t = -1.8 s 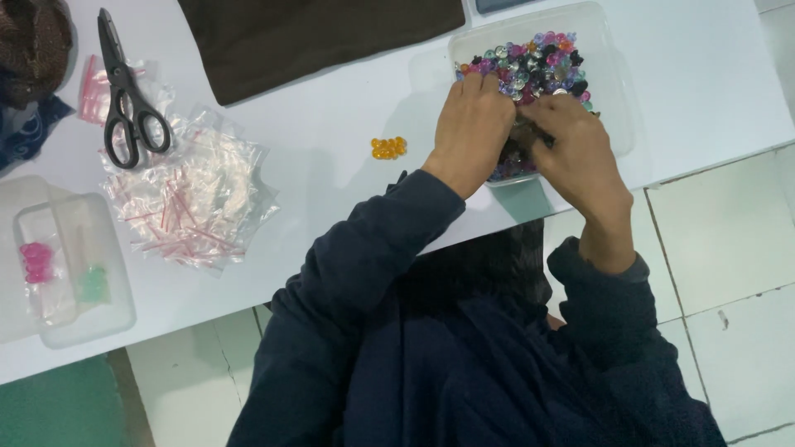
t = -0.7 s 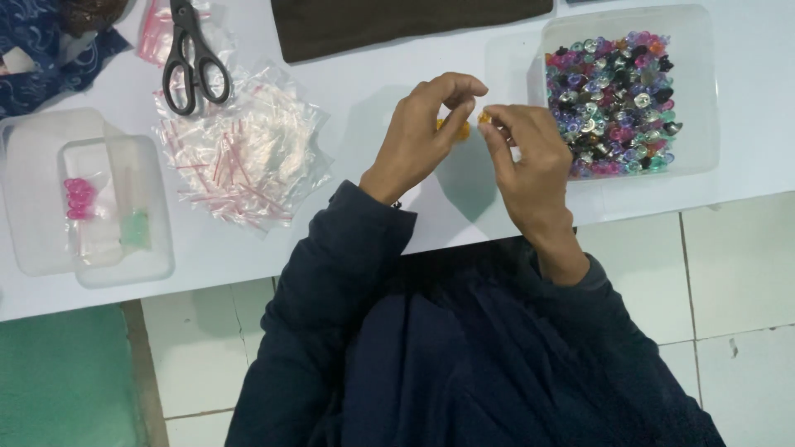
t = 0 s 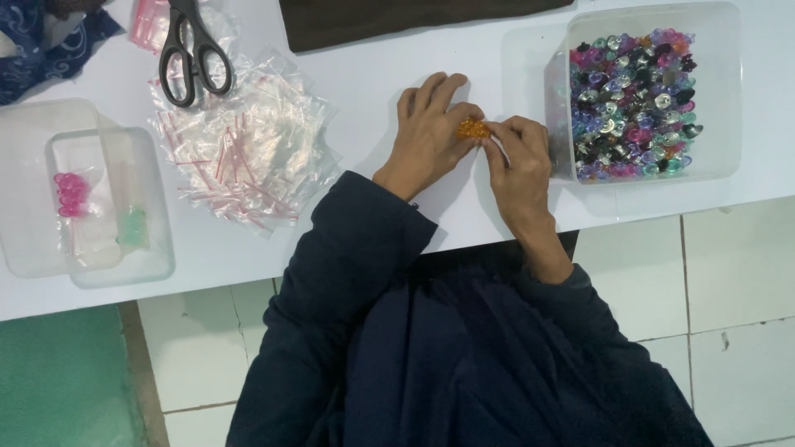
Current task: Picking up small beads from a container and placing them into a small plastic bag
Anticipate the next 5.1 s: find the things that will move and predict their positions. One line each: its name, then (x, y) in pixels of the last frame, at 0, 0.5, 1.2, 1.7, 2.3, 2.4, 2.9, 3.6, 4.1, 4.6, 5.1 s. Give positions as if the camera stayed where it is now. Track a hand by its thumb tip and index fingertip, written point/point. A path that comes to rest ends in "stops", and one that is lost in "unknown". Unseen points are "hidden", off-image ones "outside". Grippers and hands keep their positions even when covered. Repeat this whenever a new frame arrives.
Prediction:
orange bead: hidden hidden hidden hidden hidden hidden hidden (603, 118) (493, 125) stops
left hand: (477, 138)/(477, 118) (492, 126)/(501, 110) (593, 126)/(592, 143) (589, 120)/(592, 131) (599, 122)/(606, 123) (597, 127)/(607, 123) (613, 134)/(618, 117) (605, 113)/(593, 113) (473, 150)/(476, 104) (463, 143)/(466, 111) (462, 144)/(464, 115)
right hand: (488, 136)/(489, 120) (504, 159)/(497, 148) (624, 148)/(624, 132) (640, 144)/(632, 123) (631, 146)/(625, 134) (629, 149)/(625, 132) (632, 137)/(640, 121) (612, 122)/(617, 111) (498, 132)/(498, 121) (499, 127)/(494, 113) (487, 129)/(492, 112)

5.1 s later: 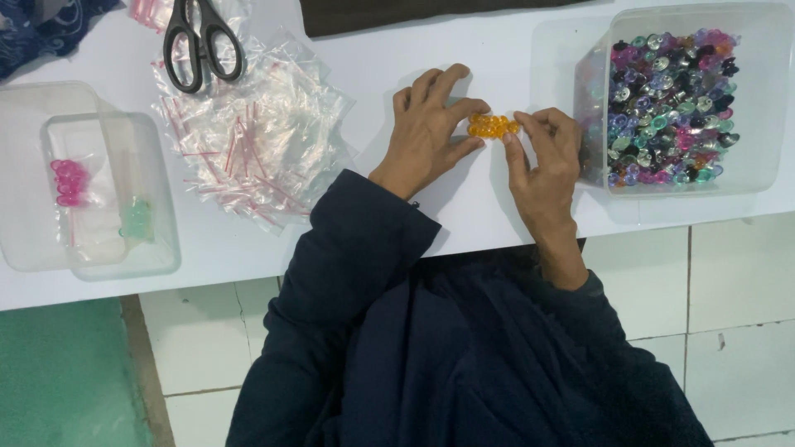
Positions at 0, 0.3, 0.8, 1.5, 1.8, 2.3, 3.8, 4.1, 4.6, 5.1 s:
small clear zip bag with red seal: hidden hidden hidden hidden (294, 138) (283, 150) (422, 135) (438, 141) (442, 144) (442, 150)
left hand: (481, 144)/(486, 113) (481, 144)/(486, 113) (486, 139)/(485, 98) (233, 204)/(232, 189) (243, 201)/(241, 187) (259, 207)/(231, 200) (444, 139)/(429, 160) (474, 168)/(439, 108) (466, 150)/(451, 104) (471, 161)/(452, 115)
right hand: (512, 132)/(518, 113) (510, 132)/(516, 112) (499, 141)/(505, 121) (305, 182)/(300, 153) (297, 166)/(297, 143) (295, 156)/(300, 154) (442, 158)/(454, 144) (447, 156)/(453, 154) (454, 154)/(457, 162) (451, 157)/(448, 155)

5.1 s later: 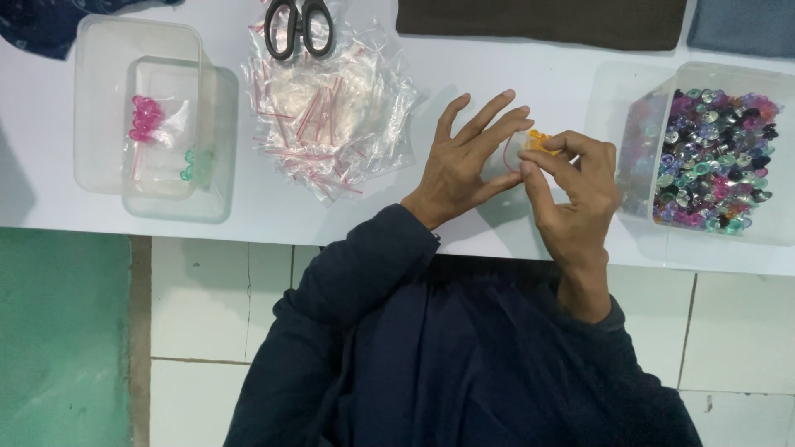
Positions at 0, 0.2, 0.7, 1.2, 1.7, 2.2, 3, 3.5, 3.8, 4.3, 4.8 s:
right hand: (526, 159)/(523, 156) (575, 130)/(575, 120) (535, 133)/(542, 129) (540, 135)/(545, 126) (535, 149)/(535, 137) (529, 142)/(536, 124) (549, 140)/(563, 133) (542, 143)/(548, 132) (551, 139)/(553, 132) (545, 142)/(550, 135) (576, 146)/(576, 139)

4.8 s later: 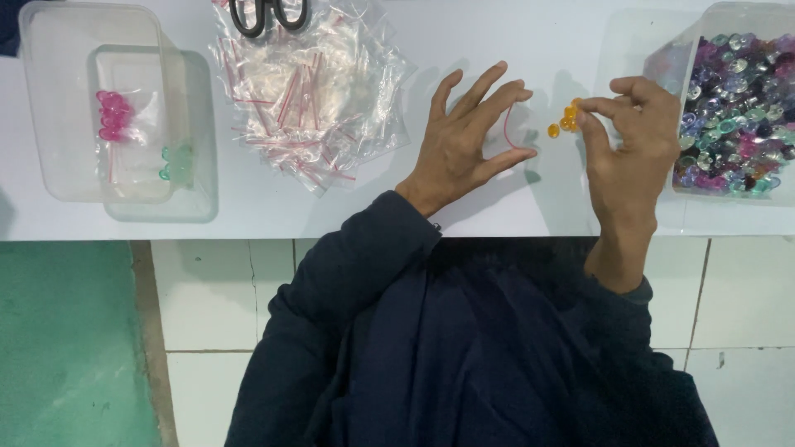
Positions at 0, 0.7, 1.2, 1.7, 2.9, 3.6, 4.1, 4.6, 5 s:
right hand: (583, 108)/(584, 101) (534, 140)/(544, 117) (576, 95)/(570, 91) (566, 100)/(561, 92) (567, 108)/(560, 99) (564, 113)/(561, 109) (534, 118)/(532, 109) (568, 134)/(571, 115) (566, 141)/(565, 132)

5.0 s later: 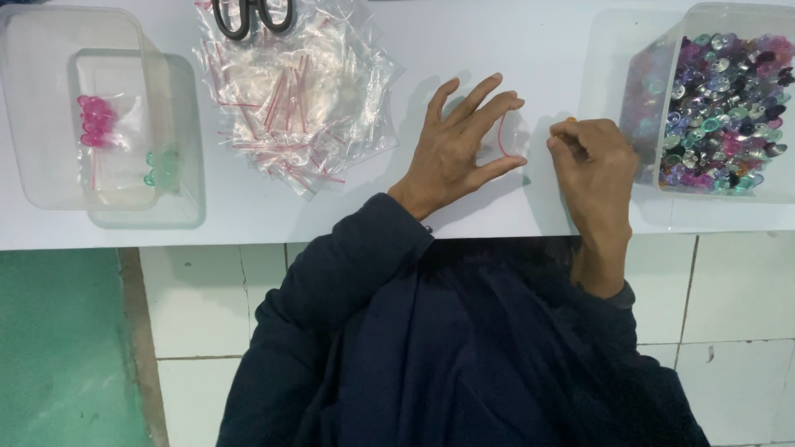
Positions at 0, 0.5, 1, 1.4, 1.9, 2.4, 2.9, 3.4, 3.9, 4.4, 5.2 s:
small clear zip bag with red seal: (512, 133) (511, 133) (511, 132) (510, 129) (515, 112) (530, 91) (512, 79) (492, 101) (528, 83) (522, 61) (543, 54)
bunch of orange beads: hidden hidden hidden hidden (500, 116) (514, 96) (502, 83) (484, 104) (502, 105) (508, 94) (516, 92)
left hand: (529, 156)/(517, 106) (528, 158)/(517, 106) (528, 156)/(515, 104) (529, 152)/(515, 102) (530, 160)/(500, 68) (468, 101)/(468, 63) (462, 91)/(465, 54) (490, 107)/(484, 80) (481, 95)/(483, 80) (515, 75)/(508, 50) (525, 105)/(530, 64)
right hand: (555, 139)/(553, 130) (570, 114)/(565, 101) (560, 121)/(553, 111) (524, 126)/(524, 117) (540, 111)/(537, 105) (555, 87)/(558, 86) (529, 82)/(536, 82) (510, 97)/(512, 89) (516, 95)/(517, 94) (521, 74)/(522, 75) (542, 80)/(536, 75)

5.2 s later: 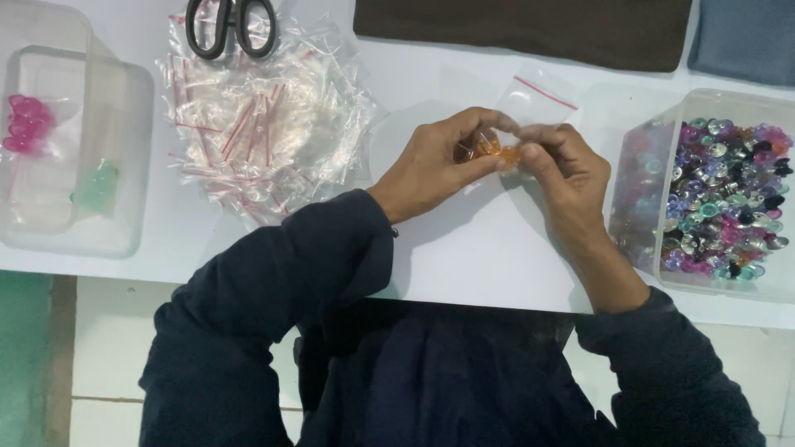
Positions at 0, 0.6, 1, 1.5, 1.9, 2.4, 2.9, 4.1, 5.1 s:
small clear zip bag with red seal: (527, 118) (527, 125) (528, 127) (536, 133) (537, 133) (538, 114) (529, 127) (516, 133) (522, 142)
bunch of orange beads: (497, 153) (503, 164) (509, 162) (512, 171) (514, 173) (518, 163) hidden hidden (511, 171)
left hand: (505, 168)/(512, 126) (503, 150)/(503, 148) (500, 153)/(499, 153) (508, 159)/(504, 156) (513, 165)/(504, 162) (513, 152)/(506, 155) (512, 160)/(505, 157) (512, 157)/(499, 158) (511, 163)/(505, 154)
right hand: (524, 145)/(519, 139) (523, 152)/(523, 153) (526, 153)/(523, 148) (522, 157)/(520, 159) (520, 159)/(518, 164) (533, 147)/(527, 157) (515, 161)/(516, 156) (511, 161)/(516, 158) (524, 156)/(527, 154)

